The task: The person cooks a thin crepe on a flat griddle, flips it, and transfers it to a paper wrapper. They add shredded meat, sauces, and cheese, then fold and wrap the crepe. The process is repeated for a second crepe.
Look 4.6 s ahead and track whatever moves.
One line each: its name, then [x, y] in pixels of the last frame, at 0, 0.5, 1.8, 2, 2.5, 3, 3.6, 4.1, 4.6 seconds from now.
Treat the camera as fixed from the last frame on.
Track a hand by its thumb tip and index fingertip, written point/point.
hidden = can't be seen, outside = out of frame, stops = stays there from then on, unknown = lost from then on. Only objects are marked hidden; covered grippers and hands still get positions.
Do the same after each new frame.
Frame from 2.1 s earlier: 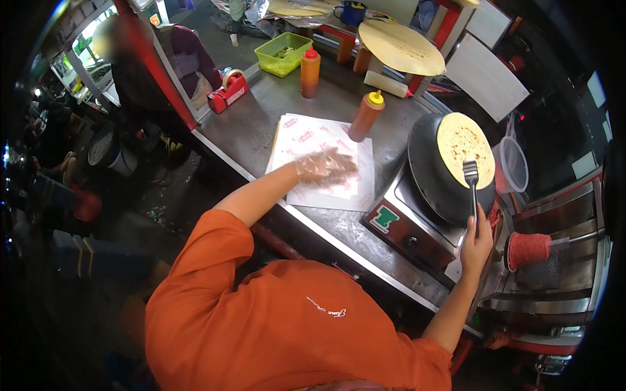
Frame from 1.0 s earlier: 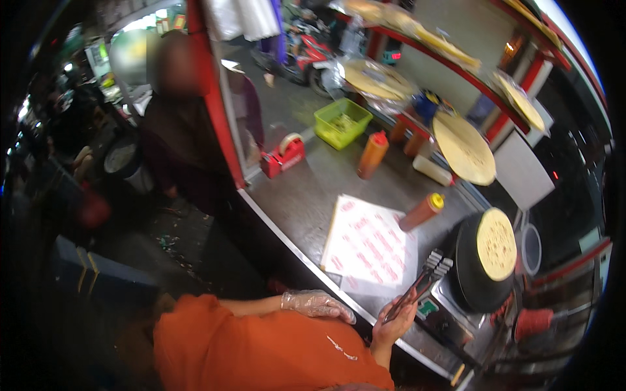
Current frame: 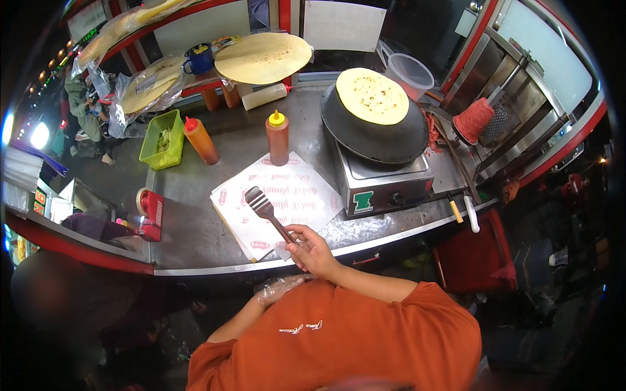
metal tongs: [274, 219] [406, 130] [426, 143] [424, 143] [422, 143] [412, 79] [398, 79] [420, 106] [387, 124]
toasted crepe with brown spots: [372, 96] [372, 102] [377, 114] [376, 114] [374, 113] [383, 90] [373, 101] [372, 111] [372, 111]
left hand: [309, 280]/[320, 282] [269, 301]/[263, 302] [265, 309]/[262, 314] [264, 313]/[261, 319] [268, 286]/[263, 290] [275, 299]/[270, 304] [275, 299]/[271, 306] [270, 305]/[267, 312] [262, 292]/[260, 298]
right hand: [287, 247]/[284, 230] [417, 136]/[420, 131] [439, 146]/[438, 155] [438, 147]/[437, 156] [436, 148]/[437, 158] [424, 91]/[426, 98] [417, 89]/[414, 93] [430, 112]/[431, 120] [402, 143]/[403, 135]

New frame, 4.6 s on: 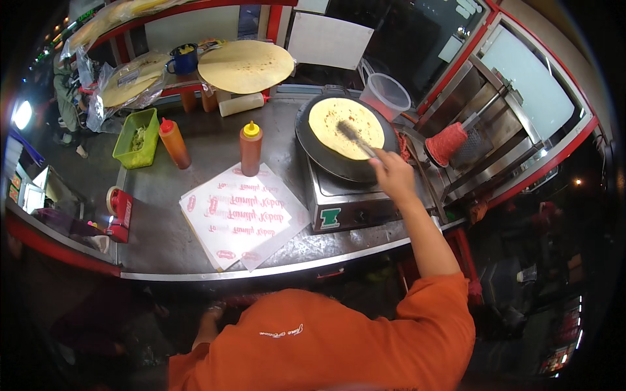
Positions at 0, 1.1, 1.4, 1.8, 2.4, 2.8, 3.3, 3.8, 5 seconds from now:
metal tongs: [360, 143] [378, 145] [409, 145] [398, 79] [413, 139] [419, 138] [374, 169] [375, 172] [291, 227]
toasted crepe with brown spots: [346, 128] [351, 128] [351, 130] [357, 101] [362, 154] [355, 134] stops
left hand: [227, 301]/[224, 307] [232, 318]/[229, 324] [230, 320]/[227, 327] [243, 306]/[241, 313] [247, 317]/[245, 324] [239, 309]/[236, 316] [236, 266]/[240, 264] [290, 281]/[306, 274] [236, 95]/[244, 76]
right hand: [373, 162]/[375, 154] [386, 157]/[390, 150] [417, 145]/[417, 156] [406, 91]/[402, 85] [418, 157]/[411, 153] [414, 149]/[413, 152] [392, 169]/[393, 182] [391, 172]/[390, 184] [298, 240]/[302, 231]

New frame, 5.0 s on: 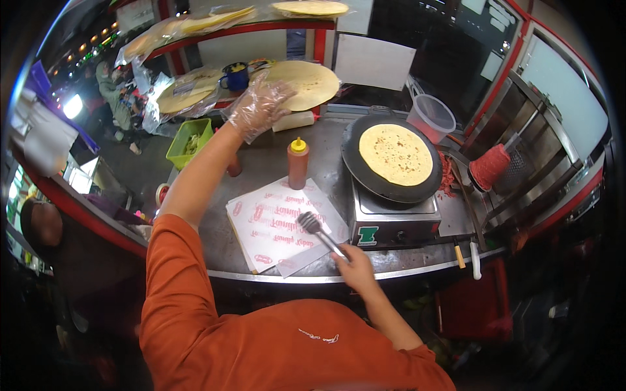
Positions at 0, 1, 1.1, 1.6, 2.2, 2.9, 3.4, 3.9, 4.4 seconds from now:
metal tongs: [326, 239] hidden hidden hidden [298, 231] stops
large pale uncooked crepe: [301, 85] [308, 144] [303, 161] [230, 214] hidden hidden hidden hidden hidden
labelled plastic pack of crepes: hidden [286, 78] [286, 78] [286, 78] [295, 79] [300, 93] [341, 129] [314, 175] [312, 176]
left hand: [285, 112]/[292, 95] [292, 181]/[303, 166] [273, 196]/[267, 176] unknown
right hand: [335, 254]/[339, 246] [336, 145]/[310, 125] [326, 156]/[301, 139] [254, 181]/[241, 187] [335, 83]/[338, 91] [316, 99]/[316, 99] [345, 158]/[359, 142] [337, 200]/[343, 180] [337, 196]/[340, 180]

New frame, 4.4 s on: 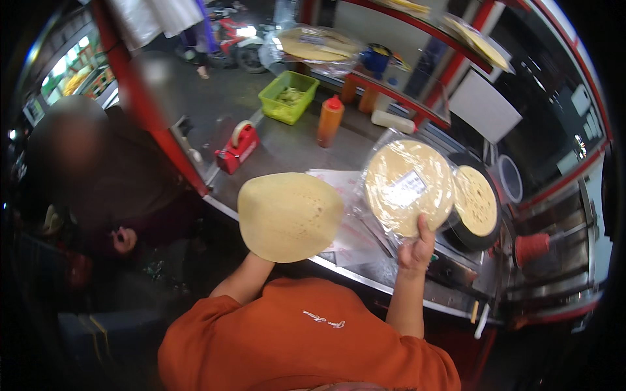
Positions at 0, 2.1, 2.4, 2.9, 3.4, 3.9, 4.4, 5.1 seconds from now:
metal tongs: [374, 235] [369, 227] [377, 222] [446, 224] [510, 204] [530, 199] [488, 212] [493, 210]
labelled plastic pack of crepes: [409, 187] [423, 76] hidden hidden hidden hidden hidden hidden
right hand: [422, 215]/[427, 201] [376, 253]/[386, 236] [380, 246]/[387, 231] [438, 253]/[429, 259] [509, 215]/[506, 223] [532, 218]/[527, 217] [494, 224]/[500, 220] [493, 220]/[498, 214]

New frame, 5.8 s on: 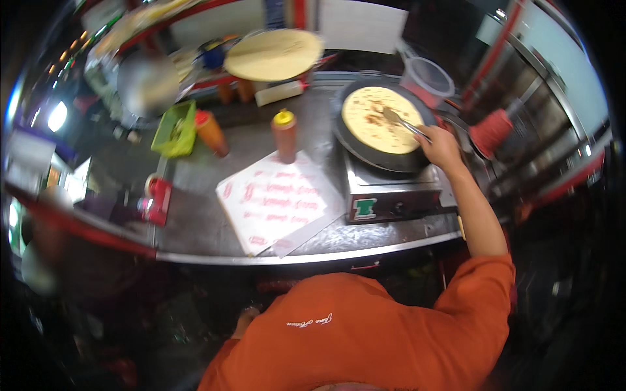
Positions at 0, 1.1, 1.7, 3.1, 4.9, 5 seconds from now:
metal tongs: [407, 125] [411, 149] [405, 143] [374, 143] [448, 74] [448, 73]
toasted crepe with brown spots: [381, 119] [381, 119] [381, 119] [381, 119] [418, 78] [420, 76]
plastic bag of small crepes: [156, 14] outside outside [162, 18] [180, 89] [179, 89]
left hand: [263, 302]/[263, 304] [179, 1]/[185, 6] [196, 2]/[202, 13] [163, 32]/[164, 34] [176, 117]/[181, 107] [176, 117]/[178, 108]
right hand: [418, 139]/[421, 129] [421, 170]/[424, 156] [413, 167]/[416, 155] [382, 171]/[382, 161] [460, 94]/[457, 91] [468, 93]/[462, 88]

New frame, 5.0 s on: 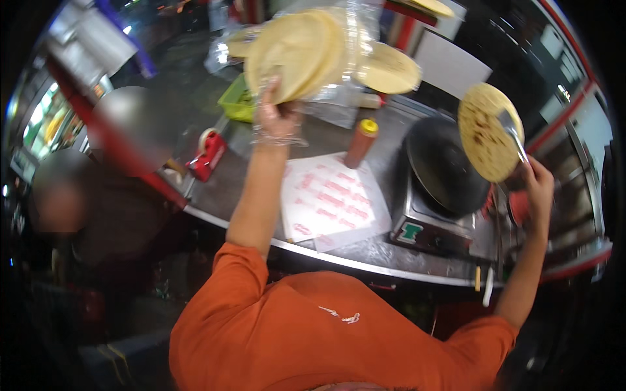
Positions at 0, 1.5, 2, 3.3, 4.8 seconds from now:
metal tongs: [515, 139] [391, 178] [377, 219] [337, 213] [346, 200]
toasted crepe with brown spots: [491, 132] [360, 171] [332, 202] stops
left hand: [273, 79]/[275, 72] [251, 59]/[254, 39] [299, 184]/[292, 167] [300, 217]/[286, 192] [313, 239]/[300, 196]
right hand: [525, 162]/[521, 156] [408, 209]/[400, 206] [381, 238]/[376, 241] [345, 230]/[350, 217] [345, 221]/[350, 211]

